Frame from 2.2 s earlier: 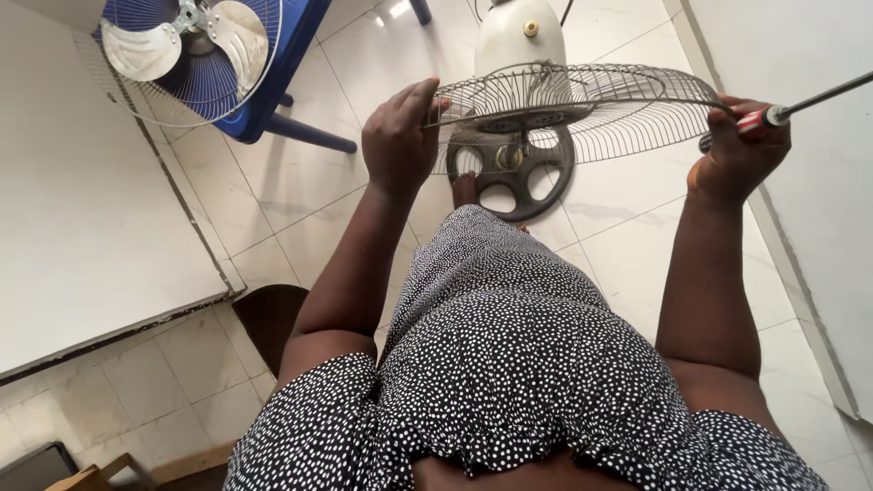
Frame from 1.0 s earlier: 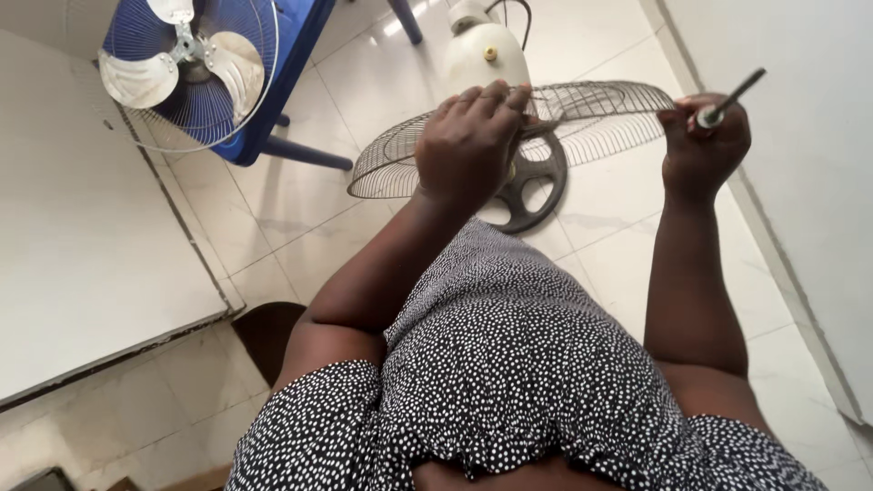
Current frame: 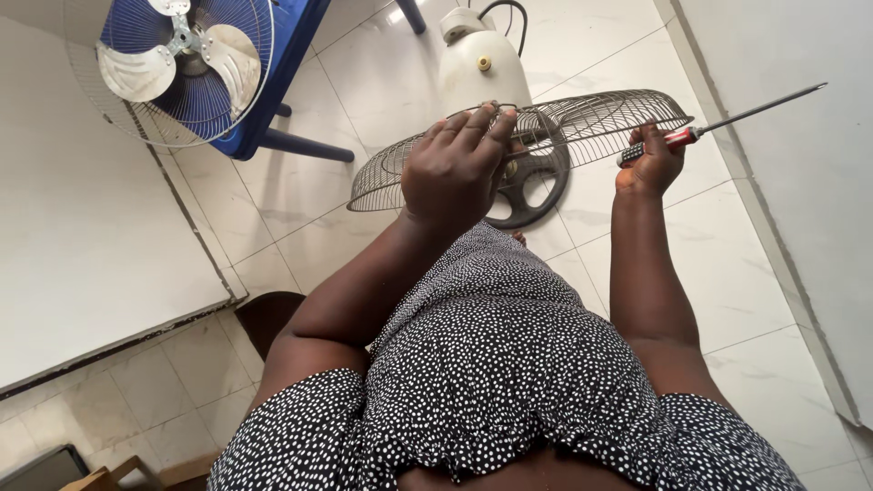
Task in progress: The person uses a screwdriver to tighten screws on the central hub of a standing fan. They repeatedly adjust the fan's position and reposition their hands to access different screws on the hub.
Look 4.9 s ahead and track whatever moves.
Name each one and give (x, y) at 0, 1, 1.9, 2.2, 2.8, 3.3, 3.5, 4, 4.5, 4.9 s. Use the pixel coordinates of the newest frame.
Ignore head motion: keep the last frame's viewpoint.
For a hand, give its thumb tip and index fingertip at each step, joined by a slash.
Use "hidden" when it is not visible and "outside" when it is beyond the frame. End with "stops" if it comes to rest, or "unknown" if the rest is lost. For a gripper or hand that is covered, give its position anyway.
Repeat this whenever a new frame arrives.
red-handled screwdriver: (707, 130) (646, 211) (548, 195) (547, 193) (546, 194) (542, 191) (539, 185) stops
standing fan with wire guard: (505, 130) (510, 122) (485, 114) (485, 112) (485, 109) stops
left hand: (517, 144)/(508, 111) (546, 153)/(542, 124) (515, 132)/(524, 127) (512, 125)/(527, 127) (518, 129)/(526, 123) (523, 131)/(529, 122) (527, 131)/(530, 119) (537, 125)/(539, 112) (533, 121)/(533, 117) (530, 120)/(532, 116)
right hand: (647, 125)/(660, 131) (611, 213)/(620, 219) (550, 236)/(566, 217) (549, 234)/(565, 214) (548, 227)/(559, 210) (533, 220)/(552, 205) (532, 211)/(541, 197) (558, 182)/(533, 198) (546, 209)/(551, 205) (547, 202)/(539, 207)

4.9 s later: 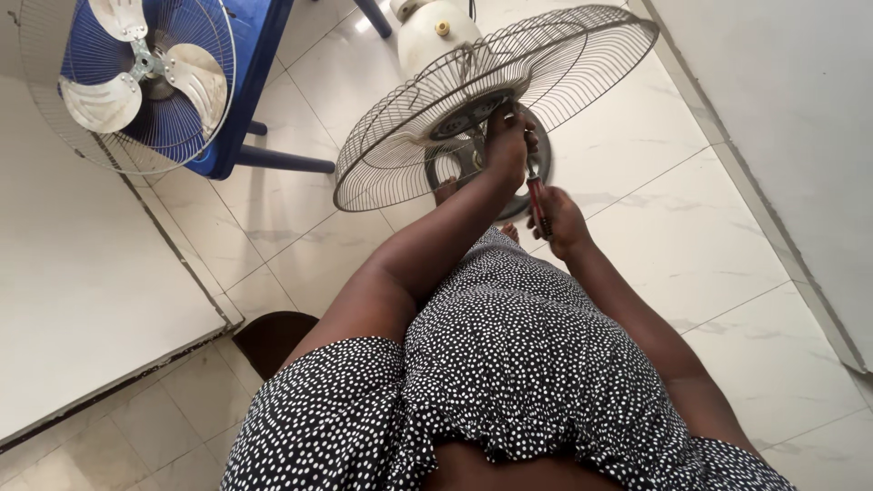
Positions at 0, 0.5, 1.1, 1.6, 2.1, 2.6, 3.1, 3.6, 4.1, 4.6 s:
red-handled screwdriver: (532, 173) (537, 173) (535, 173) (534, 169) (537, 166) (529, 174) (533, 171) (531, 176) (535, 181) (545, 191)
left hand: (520, 113)/(521, 110) (516, 112)/(517, 104) (519, 116)/(521, 105) (516, 114)/(517, 101) (514, 112)/(519, 105) (514, 111)/(515, 97) (504, 107)/(510, 101) (505, 105)/(513, 103) (509, 109)/(514, 103) (520, 113)/(518, 98)
right hand: (542, 193)/(534, 198) (557, 183)/(539, 197) (540, 183)/(529, 192) (533, 183)/(535, 184) (537, 187)/(552, 170) (537, 180)/(528, 181) (526, 192)/(543, 179) (541, 183)/(527, 190) (546, 190)/(535, 198) (555, 205)/(546, 209)

